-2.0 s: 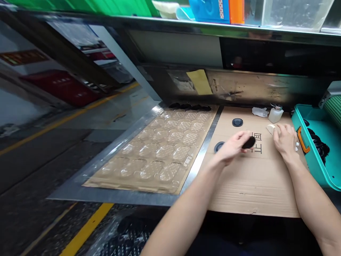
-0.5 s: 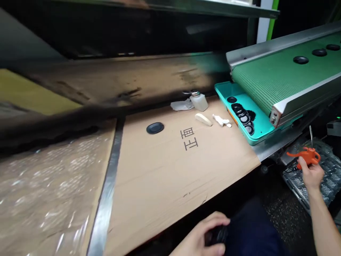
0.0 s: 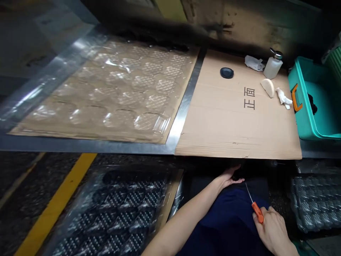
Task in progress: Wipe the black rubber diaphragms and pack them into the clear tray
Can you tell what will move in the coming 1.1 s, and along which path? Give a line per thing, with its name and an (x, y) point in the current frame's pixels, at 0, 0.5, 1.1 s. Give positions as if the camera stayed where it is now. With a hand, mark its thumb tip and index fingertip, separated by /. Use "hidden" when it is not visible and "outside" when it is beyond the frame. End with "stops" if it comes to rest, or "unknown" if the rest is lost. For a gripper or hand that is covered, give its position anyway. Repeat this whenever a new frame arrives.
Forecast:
orange air blow gun: (257, 211) (256, 206) (255, 200)
right hand: (258, 212)/(259, 218) (256, 208)/(260, 212) (254, 202)/(259, 208)

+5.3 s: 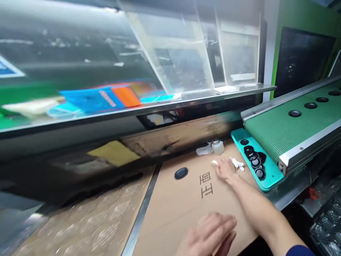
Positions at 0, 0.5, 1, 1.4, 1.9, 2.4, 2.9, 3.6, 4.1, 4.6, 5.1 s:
cream half-round sponge: (215, 164) (207, 167) (198, 172) (189, 176) (180, 179) (185, 175) (193, 173) (198, 174) (193, 172) (192, 177) (201, 166)
black rubber diaphragm: (295, 113) (296, 115) (221, 152) (190, 184) (190, 182) (194, 181) (194, 179) (199, 179) (198, 180) (196, 183) (198, 180)

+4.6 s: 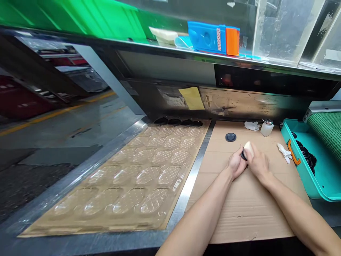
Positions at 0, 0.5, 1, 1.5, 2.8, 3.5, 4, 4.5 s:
cream half-round sponge: (248, 149) (258, 143) (249, 158) (257, 143) (256, 156) (263, 159) stops
small white cloth: (284, 153) (284, 153) (284, 153) (284, 153) (284, 153) (276, 133) (270, 118) (246, 148)
black rubber diaphragm: (244, 154) (246, 153) (246, 150) (247, 154) (240, 149) (255, 159) (253, 157) (248, 155)
left hand: (242, 145)/(250, 144) (241, 144)/(248, 144) (243, 145)/(251, 144) (242, 146)/(250, 147) (232, 143)/(247, 145) (250, 145)/(259, 154) (247, 143)/(260, 153) (240, 142)/(252, 152)
right hand: (248, 149)/(252, 142) (257, 143)/(259, 138) (248, 154)/(246, 152) (257, 145)/(258, 139) (255, 152)/(255, 153) (276, 132)/(274, 130) (273, 121)/(271, 120) (248, 150)/(247, 149)

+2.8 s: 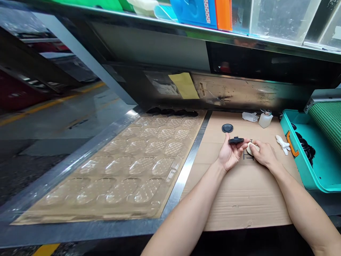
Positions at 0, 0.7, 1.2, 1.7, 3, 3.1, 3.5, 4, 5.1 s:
cream half-round sponge: (253, 148) (259, 152) (259, 152) (259, 152) (259, 152) (259, 152) hidden hidden (256, 147)
small white cloth: (283, 144) (275, 125) (268, 109) (241, 140) (258, 141) (255, 140) (248, 144) (255, 148) (281, 151)
black rubber diaphragm: (236, 141) (251, 151) (250, 150) (244, 148) (246, 149) (245, 149) (245, 150) (249, 152) (239, 151)
left hand: (228, 135)/(244, 137) (247, 137)/(256, 147) (244, 135)/(257, 145) (237, 133)/(249, 145) (239, 139)/(253, 147) (238, 139)/(253, 147) (241, 140)/(252, 148) (246, 139)/(256, 152) (241, 140)/(236, 146)
right hand: (252, 144)/(252, 145) (275, 124)/(273, 122) (272, 113)/(270, 111) (245, 142)/(244, 141) (256, 141)/(254, 144) (255, 140)/(253, 142) (249, 145)/(246, 146) (252, 147)/(249, 148) (252, 150)/(252, 143)

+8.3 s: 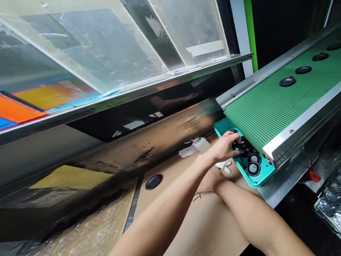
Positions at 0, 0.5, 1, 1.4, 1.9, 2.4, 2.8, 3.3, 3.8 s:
cream half-round sponge: hidden (205, 167) (206, 165) (194, 168) (203, 166) (207, 153) (208, 144) (197, 155) (191, 190)
black rubber diaphragm: hidden hidden (180, 202) (176, 205) (172, 200) (168, 204) (168, 204) (163, 204) (157, 203)
black rubber diaphragm: (239, 146) (181, 189) (186, 210) (187, 211) (187, 211) (191, 209) (199, 172) (202, 170) (204, 168)
black rubber diaphragm: hidden hidden (187, 192) (190, 194) (206, 174) (219, 160) (219, 160) hidden hidden
left hand: (241, 151)/(240, 145) (191, 189)/(180, 192) (193, 218)/(184, 184) (182, 212)/(182, 191) (178, 204)/(171, 185) (199, 217)/(197, 192) (208, 175)/(202, 160) (192, 189)/(179, 175) (156, 191)/(161, 193)

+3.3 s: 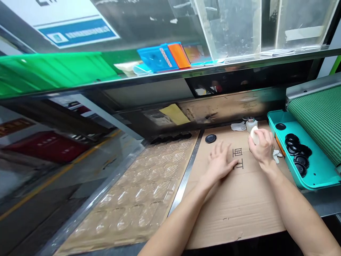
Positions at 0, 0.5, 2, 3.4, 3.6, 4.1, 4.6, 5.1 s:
cream half-round sponge: (255, 134) (236, 159) (236, 144) (225, 155) (234, 144) (237, 149) (236, 151) (235, 152)
left hand: (239, 159)/(232, 144) (219, 147)/(219, 150) (219, 148)/(226, 146) (224, 151)/(233, 149) (220, 150)/(228, 148) (216, 149)/(226, 147) (213, 148)/(223, 144) (208, 145)/(218, 147)
right hand: (252, 136)/(253, 132) (236, 162)/(233, 158) (236, 149)/(237, 141) (227, 153)/(231, 146) (235, 145)/(239, 138) (238, 148)/(241, 143) stops

